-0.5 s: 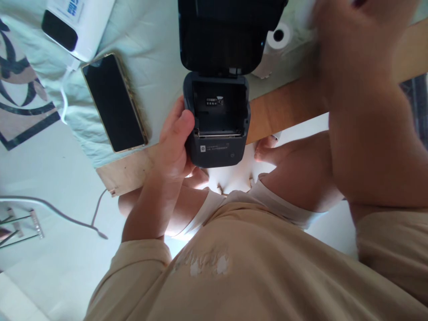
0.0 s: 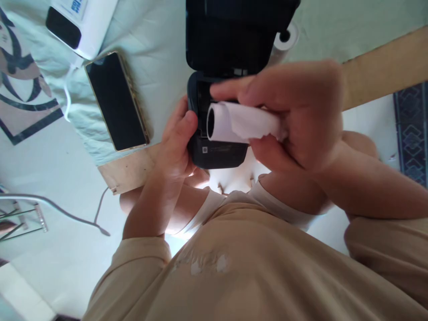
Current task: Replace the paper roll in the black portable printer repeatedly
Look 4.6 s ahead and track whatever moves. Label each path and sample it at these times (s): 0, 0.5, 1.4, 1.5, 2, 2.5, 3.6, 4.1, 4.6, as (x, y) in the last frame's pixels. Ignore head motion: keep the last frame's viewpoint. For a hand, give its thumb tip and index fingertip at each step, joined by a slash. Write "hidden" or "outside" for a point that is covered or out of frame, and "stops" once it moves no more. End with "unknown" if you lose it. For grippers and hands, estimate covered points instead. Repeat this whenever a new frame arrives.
black portable printer: (217, 107) (217, 112) (217, 122) (218, 124) (218, 110) (218, 101) (217, 101) (218, 96) (220, 101)
thin paper roll with wide black core: (244, 123) (220, 127) (233, 103) (232, 103) (219, 111) (216, 119) (220, 125) (221, 121) (225, 122)
right hand: (246, 138)/(224, 103) (222, 137)/(207, 124) (231, 117)/(236, 101) (229, 116)/(235, 98) (225, 124)/(229, 113) (221, 150)/(220, 143) (224, 143)/(223, 122) (230, 141)/(223, 120) (267, 85)/(231, 49)

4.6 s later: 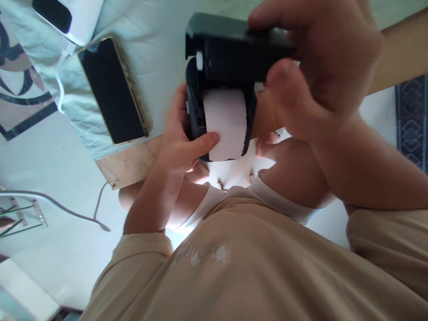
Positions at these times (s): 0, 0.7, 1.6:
black portable printer: (221, 87) (218, 107) (223, 108)
left hand: (222, 137)/(204, 88) (205, 130)/(204, 81) (178, 88)/(211, 82)
right hand: (274, 66)/(233, 28) (235, 131)/(215, 58) (233, 122)/(215, 64)

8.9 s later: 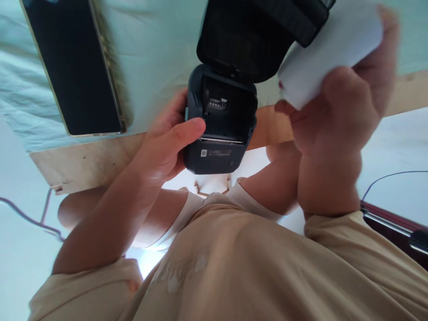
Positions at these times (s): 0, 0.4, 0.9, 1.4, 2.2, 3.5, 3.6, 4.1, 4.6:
black portable printer: (221, 111) (223, 108) (224, 108) (224, 110) (223, 111) (213, 125) (212, 125) (216, 105) (221, 100)
thick paper roll with narrow core: (328, 52) (285, 101) (292, 92) (289, 89) (287, 89) (238, 104) (235, 105) (220, 116) (223, 120)
left hand: (208, 115)/(213, 94) (213, 113)/(218, 94) (210, 112)/(217, 96) (211, 111)/(217, 95) (210, 115)/(217, 96) (206, 116)/(211, 91) (206, 117)/(210, 90) (204, 118)/(212, 92) (220, 138)/(199, 65)
right hand: (318, 74)/(304, 34) (284, 101)/(281, 62) (300, 83)/(298, 50) (289, 75)/(293, 47) (278, 94)/(295, 49) unknown

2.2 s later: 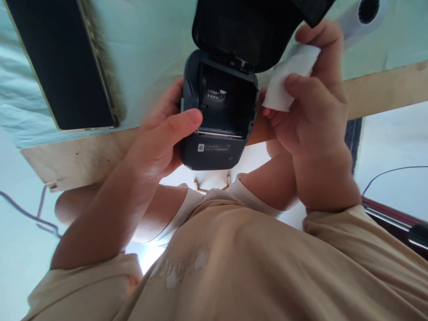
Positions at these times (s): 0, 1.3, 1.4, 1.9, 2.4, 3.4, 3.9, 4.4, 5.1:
black portable printer: (219, 103) (210, 119) (209, 119) (211, 97) (218, 92) (225, 90) (222, 88) (221, 90) (218, 102)
thick paper roll with narrow core: (289, 78) (236, 96) (233, 97) (216, 109) (219, 113) (226, 115) (223, 117) (221, 119) hidden
left hand: (205, 107)/(213, 87) (201, 108)/(207, 82) (201, 110)/(206, 80) (199, 111)/(208, 83) (216, 133)/(194, 51) (218, 153)/(206, 52) (220, 132)/(206, 51) (200, 176)/(181, 52) (221, 147)/(200, 47)

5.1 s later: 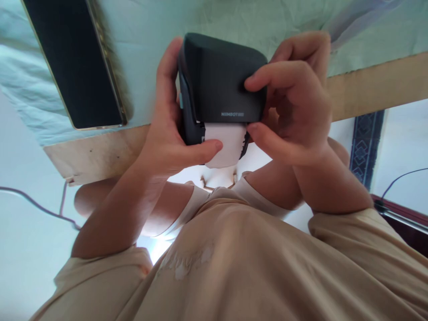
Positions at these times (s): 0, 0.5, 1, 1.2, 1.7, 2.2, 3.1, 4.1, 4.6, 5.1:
black portable printer: (221, 96) (220, 100) (222, 104) (223, 104) (223, 101) (224, 99) (225, 96) (222, 95) (231, 103) (230, 103)
thick paper roll with narrow core: hidden hidden hidden hidden hidden hidden (231, 101) (247, 110) (373, 24) (322, 50)
left hand: (224, 143)/(202, 39) (195, 165)/(198, 52) (186, 156)/(193, 56) (183, 145)/(197, 57) (181, 92)/(200, 78) (181, 95)/(190, 88) (206, 103)/(212, 63) (213, 115)/(221, 77) (216, 117)/(225, 84) (215, 116)/(223, 81)
right hand: (253, 127)/(240, 86) (247, 131)/(243, 47) (246, 144)/(234, 48) (248, 145)/(234, 46) (244, 126)/(237, 44) (245, 141)/(231, 44) unknown

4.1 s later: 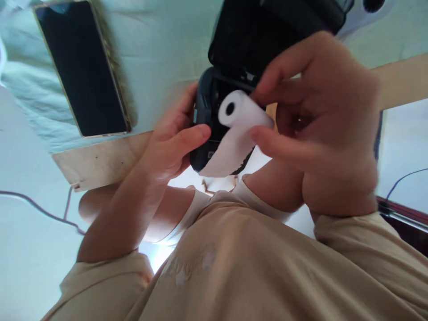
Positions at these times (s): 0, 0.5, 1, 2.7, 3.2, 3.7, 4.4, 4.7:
black portable printer: (221, 103) (229, 110) (228, 110) (229, 110) (229, 109) (221, 119) stops
thin paper roll with wide black core: (364, 11) (364, 11) (364, 11) hidden hidden hidden (223, 107) hidden
thick paper roll with narrow core: (242, 118) (356, 36) (311, 61) (300, 63) stops
right hand: (243, 140)/(248, 106) outside/(320, 15) (276, 73)/(280, 51) unknown

